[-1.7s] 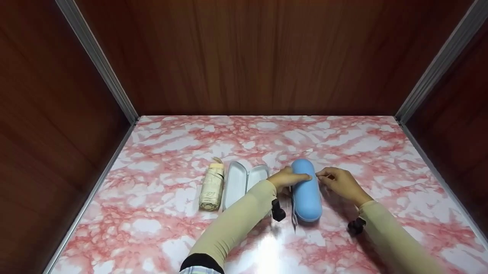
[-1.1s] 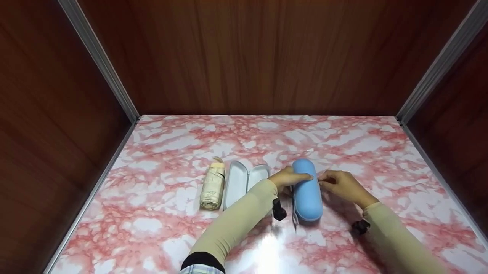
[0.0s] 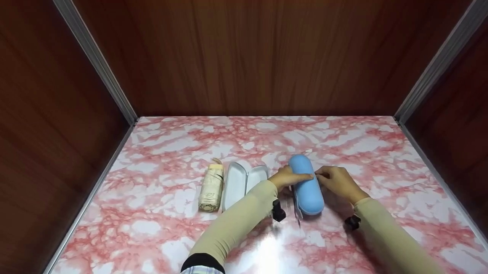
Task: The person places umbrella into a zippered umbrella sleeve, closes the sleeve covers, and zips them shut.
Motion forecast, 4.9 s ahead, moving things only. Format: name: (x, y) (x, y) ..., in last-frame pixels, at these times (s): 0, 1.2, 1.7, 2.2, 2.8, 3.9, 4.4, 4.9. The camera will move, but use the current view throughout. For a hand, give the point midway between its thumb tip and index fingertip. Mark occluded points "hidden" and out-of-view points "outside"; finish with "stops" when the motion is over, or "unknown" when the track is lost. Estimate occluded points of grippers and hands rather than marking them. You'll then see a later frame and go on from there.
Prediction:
right hand: (319, 174) (324, 186) (326, 192) (330, 199) (332, 205) (327, 213) stops

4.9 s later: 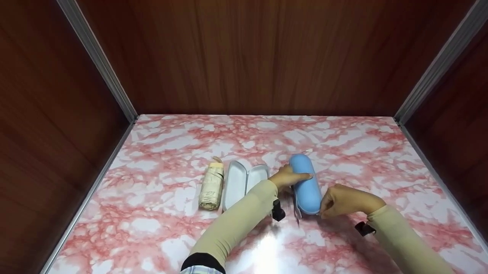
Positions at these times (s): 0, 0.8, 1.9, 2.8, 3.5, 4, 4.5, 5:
left hand: (308, 170) (307, 171) (310, 170) (312, 170) (307, 183) (310, 189) (321, 209) (323, 211)
right hand: (326, 215) (330, 199) (311, 172) stops

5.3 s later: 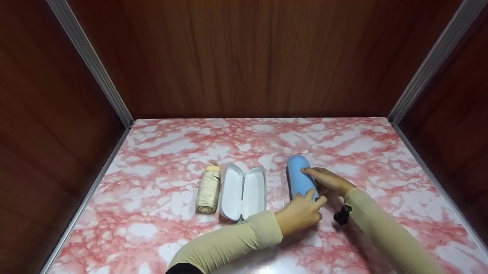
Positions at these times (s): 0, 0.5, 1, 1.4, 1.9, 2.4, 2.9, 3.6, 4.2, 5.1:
left hand: (319, 210) (319, 212) (318, 212) (317, 211) (313, 211) (310, 212) (299, 208) (294, 202) (292, 204) (287, 204)

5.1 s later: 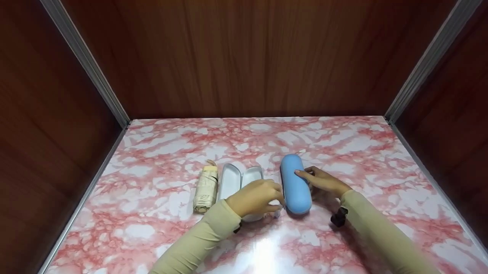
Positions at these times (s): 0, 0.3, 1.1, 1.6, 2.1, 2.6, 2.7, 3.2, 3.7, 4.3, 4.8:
left hand: (285, 204) (274, 197) (234, 168) (229, 169) (227, 173) (226, 175) (226, 176) (225, 176) (227, 179) (224, 178) (211, 179)
right hand: (303, 169) (303, 170) (305, 169) (306, 158) (282, 161) (266, 172) (265, 173) (259, 176) (256, 171) stops

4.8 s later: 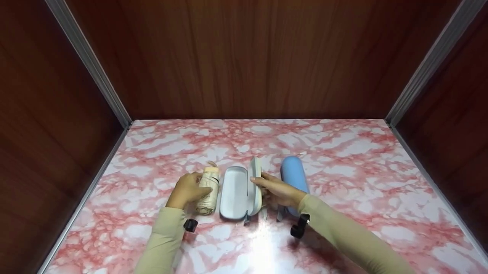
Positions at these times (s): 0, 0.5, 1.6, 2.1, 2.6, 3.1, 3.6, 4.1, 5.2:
folded cream umbrella: (208, 190) (208, 190) (223, 195) (231, 193) (237, 191) (237, 189) (238, 190) (234, 191) hidden
left hand: (212, 180) (215, 184) (229, 188) (236, 185) (242, 184) (243, 182) (237, 180) (230, 177) (230, 176)
right hand: (256, 172) (257, 173) (259, 172) (256, 173) (257, 173) (258, 172) (259, 167) (255, 170) (244, 185)

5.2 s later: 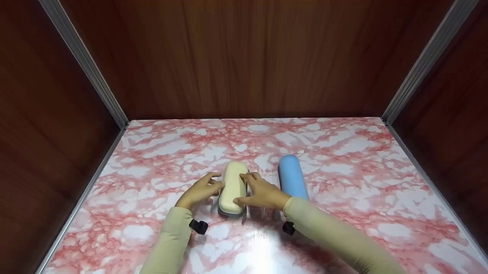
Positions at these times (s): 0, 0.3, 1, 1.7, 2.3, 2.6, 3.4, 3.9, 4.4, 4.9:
right hand: (241, 184) (241, 184) (241, 184) (252, 173) (255, 171) (254, 168) (252, 159) (249, 159) (247, 158) (245, 157)

